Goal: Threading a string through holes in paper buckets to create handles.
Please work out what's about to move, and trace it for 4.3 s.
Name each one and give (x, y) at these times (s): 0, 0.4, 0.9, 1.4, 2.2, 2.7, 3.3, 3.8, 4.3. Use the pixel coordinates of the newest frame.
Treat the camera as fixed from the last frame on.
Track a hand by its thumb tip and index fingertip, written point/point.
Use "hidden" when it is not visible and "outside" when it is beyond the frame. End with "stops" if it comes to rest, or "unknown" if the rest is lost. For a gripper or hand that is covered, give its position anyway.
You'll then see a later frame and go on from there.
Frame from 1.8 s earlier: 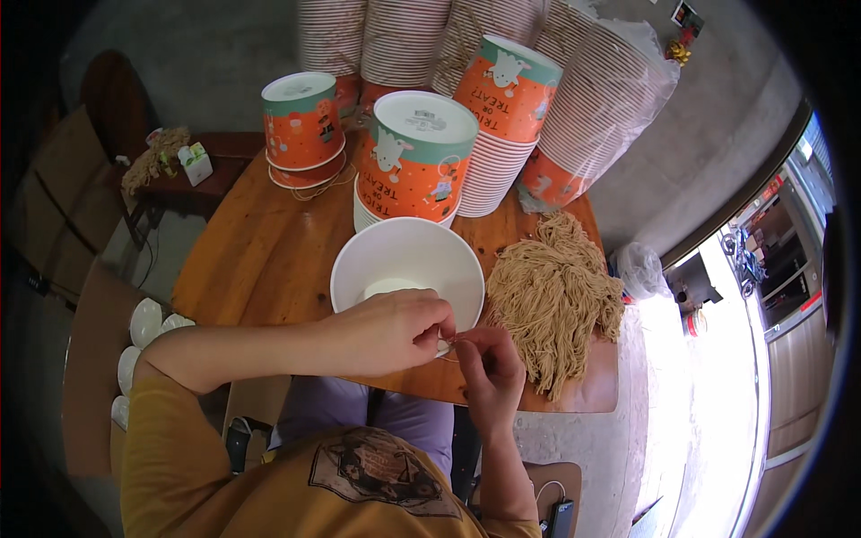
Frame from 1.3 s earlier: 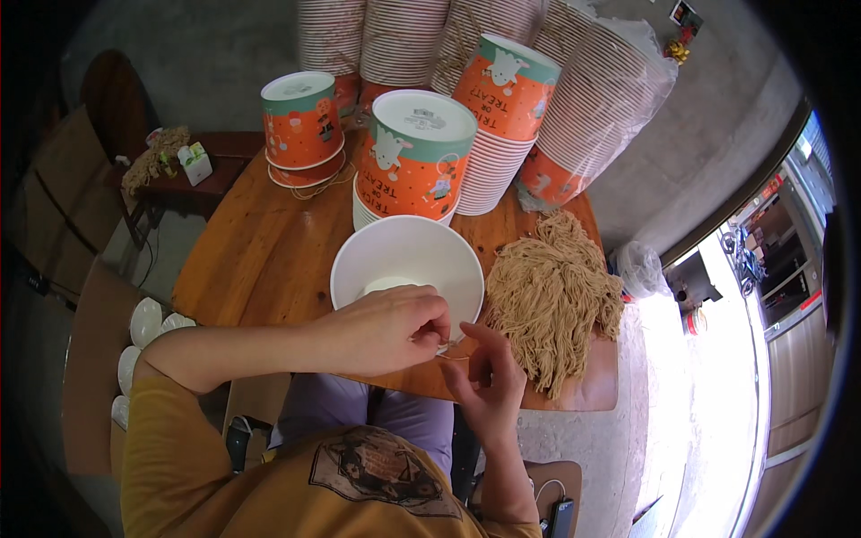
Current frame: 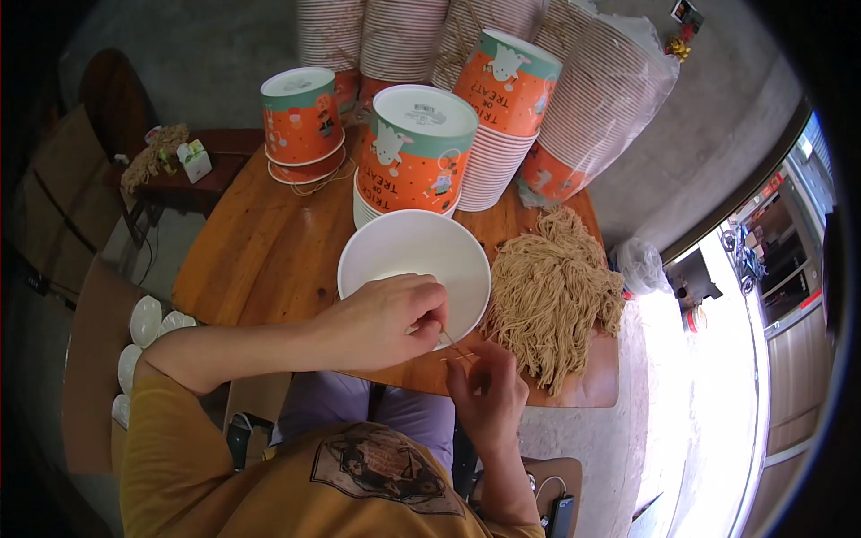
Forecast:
orange paper bucket with white inside: (414, 266) (413, 268) (420, 272) (423, 273) (424, 273) (423, 273) (433, 286) (432, 274) (429, 279)
piece of tan twine: (457, 347) (455, 343) (462, 351) (463, 352) (465, 347) (469, 346) (474, 346) (421, 306) (428, 305)
left hand: (432, 331)/(429, 320) (441, 342)/(441, 328) (448, 349)/(444, 339) (453, 352)/(450, 341) (436, 355)/(448, 336) (435, 357)/(454, 343) (424, 370)/(422, 349) (408, 342)/(409, 328) (395, 338)/(390, 329)
right hand: (456, 363)/(474, 354) (459, 359)/(475, 354) (464, 363)/(470, 360) (478, 358)/(474, 347) (464, 353)/(474, 348) (471, 356)/(477, 355) (492, 352)/(494, 345) (439, 304)/(442, 297) (467, 282)/(468, 278)

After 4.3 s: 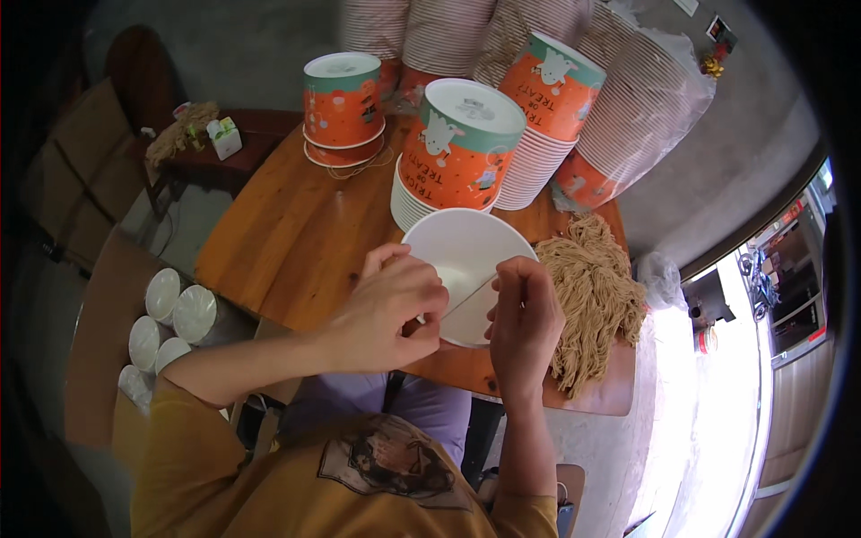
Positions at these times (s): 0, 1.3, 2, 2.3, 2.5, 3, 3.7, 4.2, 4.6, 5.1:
orange paper bucket with white inside: (467, 273) (415, 264) (408, 269) (408, 269) (408, 269) (418, 262) stops
piece of tan twine: (467, 299) (465, 256) (487, 277) (480, 298) (475, 294) (480, 288) (480, 283) stops
left hand: (430, 329)/(428, 319) (399, 245)/(416, 213) (393, 380)/(393, 366) (409, 390)/(404, 372) (417, 384)/(416, 365) (419, 330)/(420, 314) (419, 333)/(418, 320) (417, 333)/(417, 315) (422, 332)/(426, 305) (429, 314)/(434, 307)
right hand: (505, 279)/(507, 275) (552, 282)/(535, 264) (500, 324)/(498, 306) (425, 395)/(429, 365) (431, 390)/(435, 370) (446, 357)/(453, 352) (437, 352)/(449, 345) (430, 351)/(441, 347) (441, 340)/(452, 338) (433, 329)/(443, 331)

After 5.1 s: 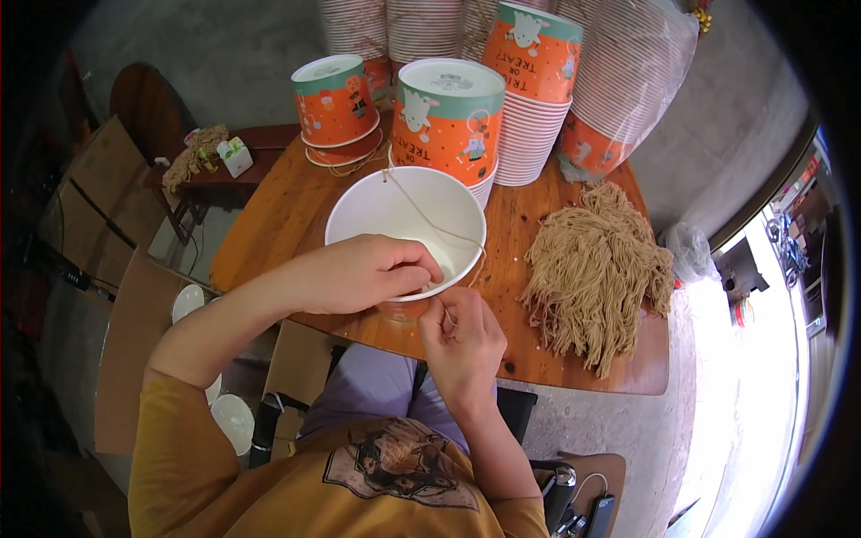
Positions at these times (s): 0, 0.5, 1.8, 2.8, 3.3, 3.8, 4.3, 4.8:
piece of tan twine: (476, 246) (464, 239) (433, 211) (443, 227) (441, 227) (433, 220) (438, 226) (430, 220)
left hand: (425, 288)/(432, 282) (437, 274)/(436, 275) (471, 292)/(471, 295) (474, 283)/(472, 295) (458, 289)/(467, 289) (454, 300)/(465, 277) (446, 292)/(451, 283) (456, 295)/(461, 277)
right hand: (436, 307)/(444, 306) (456, 296)/(470, 288) (495, 242)/(482, 234) (465, 314)/(477, 300) (467, 308)/(469, 296) (468, 299)/(477, 292) (461, 308)/(471, 301) (472, 307)/(481, 303)

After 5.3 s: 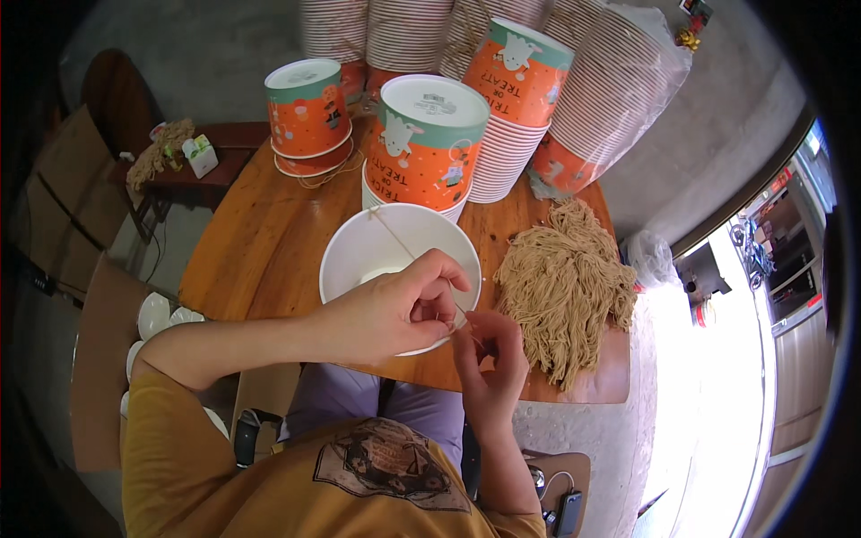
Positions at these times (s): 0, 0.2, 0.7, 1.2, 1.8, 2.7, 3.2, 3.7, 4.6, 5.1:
piece of tan twine: (408, 252) (407, 250) (410, 252) (420, 262) (427, 270) (429, 274) (429, 274) (432, 273) (441, 277) (452, 276)
left hand: (448, 336)/(461, 293) (450, 338)/(464, 291) (449, 338)/(460, 295) (438, 338)/(452, 311) (428, 332)/(433, 326) (438, 333)/(430, 325) (441, 332)/(430, 324) (441, 328)/(433, 320) (422, 316)/(425, 306) (438, 330)/(449, 313)
right hand: (458, 332)/(468, 321) (458, 337)/(470, 323) (457, 340)/(468, 334) (457, 339)/(466, 336) (458, 341)/(466, 336) (454, 345)/(464, 340) (438, 347)/(459, 325) (454, 344)/(469, 336) (449, 354)/(464, 346) (456, 349)/(468, 345)

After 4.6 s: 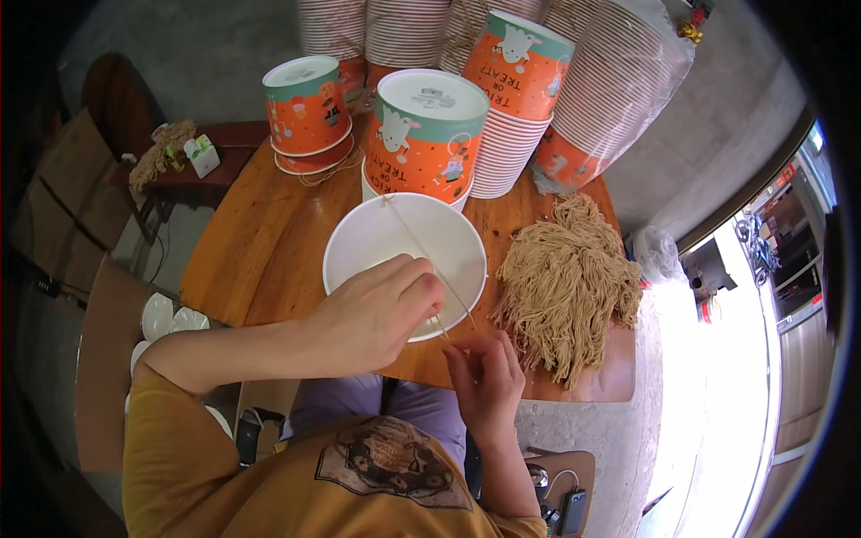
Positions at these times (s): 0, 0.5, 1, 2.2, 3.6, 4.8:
orange paper bucket with white inside: (405, 254) (410, 257) (416, 262) (422, 267) (396, 295) (393, 285)
piece of tan twine: (440, 274) (451, 273) (446, 279) (444, 275) (421, 313) (425, 294)
left hand: (421, 314)/(424, 304) (437, 328)/(447, 311) (448, 339)/(443, 328) (448, 344)/(440, 329) (359, 341)/(369, 333) (372, 343)/(379, 331)
right hand: (449, 353)/(465, 344) (457, 348)/(468, 343) (472, 341)/(476, 335) (454, 346)/(469, 341) (423, 315)/(427, 303) (444, 266)/(447, 258)

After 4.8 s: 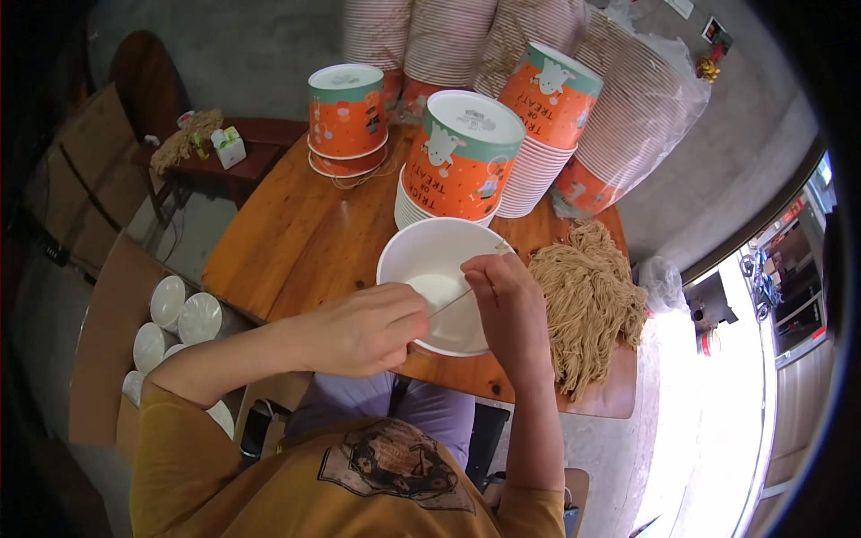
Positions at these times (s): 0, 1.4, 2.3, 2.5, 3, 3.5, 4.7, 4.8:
orange paper bucket with white inside: (444, 282) (349, 108) stops
orange paper bucket with white inside: (463, 156) (463, 156) (451, 154) (460, 139) (513, 87) (567, 168) (440, 257) (457, 258)
piece of tan twine: (451, 301) (352, 188) stops
left hand: (402, 341)/(411, 329) (236, 207)/(245, 203) (432, 225)/(392, 180) (433, 217)/(393, 176) (418, 163)/(406, 135) (476, 155)/(501, 146) (422, 328)/(440, 313) (433, 337)/(457, 321)
right hand: (475, 274)/(477, 268) (380, 151)/(374, 159) (478, 135)/(484, 132) (489, 125)/(494, 122) (576, 119)/(580, 111) (583, 279)/(590, 275) (548, 332)/(550, 329) (549, 333)/(552, 329)

